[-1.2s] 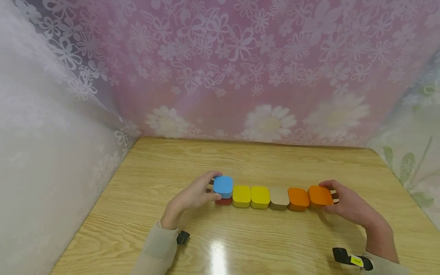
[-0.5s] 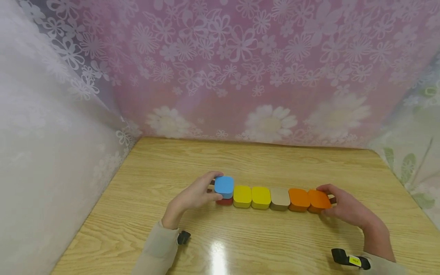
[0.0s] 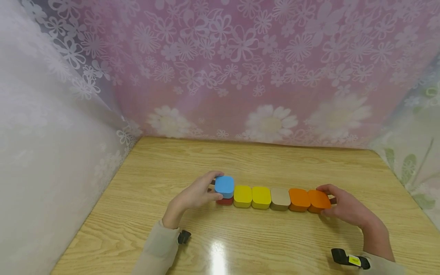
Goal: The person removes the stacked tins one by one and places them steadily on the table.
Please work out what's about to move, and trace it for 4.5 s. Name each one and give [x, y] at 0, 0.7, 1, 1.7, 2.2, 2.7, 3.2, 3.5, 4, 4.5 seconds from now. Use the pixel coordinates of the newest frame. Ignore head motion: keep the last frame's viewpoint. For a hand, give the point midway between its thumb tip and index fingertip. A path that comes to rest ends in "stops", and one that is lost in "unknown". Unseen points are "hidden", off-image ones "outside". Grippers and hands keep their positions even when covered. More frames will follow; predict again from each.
right hand: [320, 201] [319, 201] [319, 201] [319, 199] [312, 185] [269, 184] [234, 194] [230, 192] stops

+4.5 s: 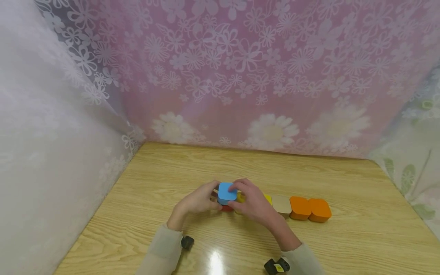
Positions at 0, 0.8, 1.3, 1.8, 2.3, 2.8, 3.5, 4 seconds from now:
light blue square tin: [228, 193] [252, 190] [269, 190] [285, 190] [305, 194] [320, 195] [346, 199] [342, 209]
right hand: [233, 198] [258, 195] [275, 194] [292, 191] [313, 196] [329, 196] [354, 199] [349, 207]

